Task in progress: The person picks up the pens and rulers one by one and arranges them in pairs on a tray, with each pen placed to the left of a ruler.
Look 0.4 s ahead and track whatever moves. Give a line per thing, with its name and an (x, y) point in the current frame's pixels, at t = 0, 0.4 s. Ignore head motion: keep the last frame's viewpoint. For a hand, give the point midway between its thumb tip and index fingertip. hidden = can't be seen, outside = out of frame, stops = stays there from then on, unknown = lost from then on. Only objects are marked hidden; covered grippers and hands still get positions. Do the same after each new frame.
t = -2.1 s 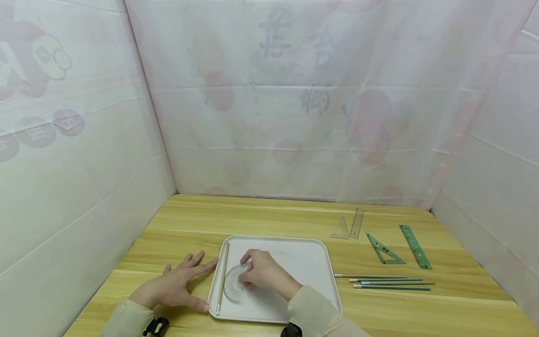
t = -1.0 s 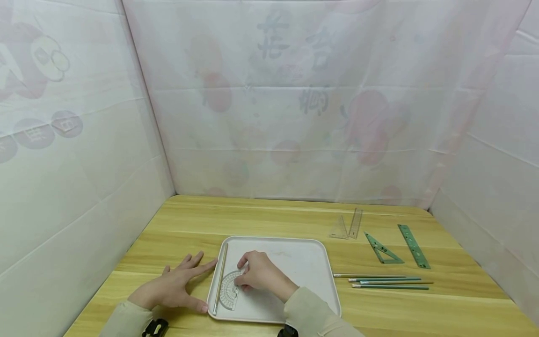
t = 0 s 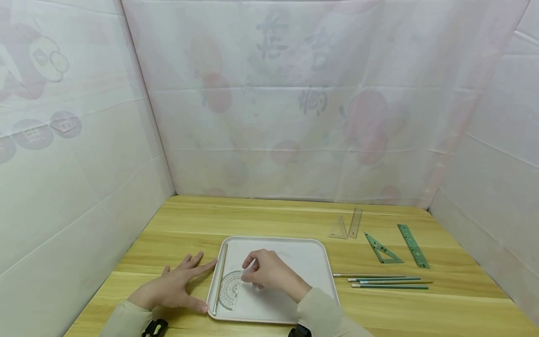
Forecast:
right hand: (250, 278) (265, 272)

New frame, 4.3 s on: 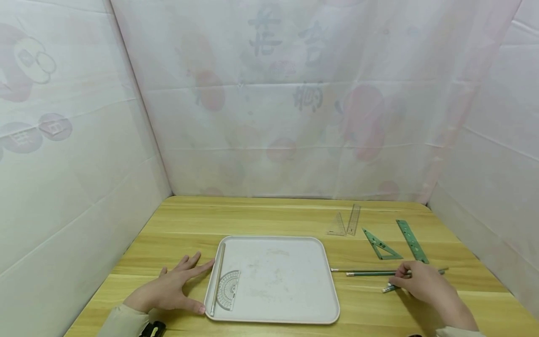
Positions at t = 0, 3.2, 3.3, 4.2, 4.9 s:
green pencil with white eraser: (416, 280) (421, 278) (419, 277) (404, 264) (378, 257)
right hand: (402, 282) (431, 279) unknown

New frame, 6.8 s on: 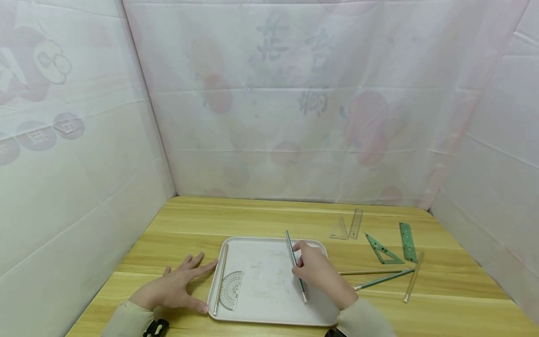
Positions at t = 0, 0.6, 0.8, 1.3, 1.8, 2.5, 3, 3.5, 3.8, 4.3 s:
green pencil with white eraser: (296, 266) (273, 277) (266, 278) (256, 281) (249, 279) (244, 280) stops
right hand: (302, 261) (278, 271) (271, 273) (260, 276) (254, 283) (250, 285) (247, 286) stops

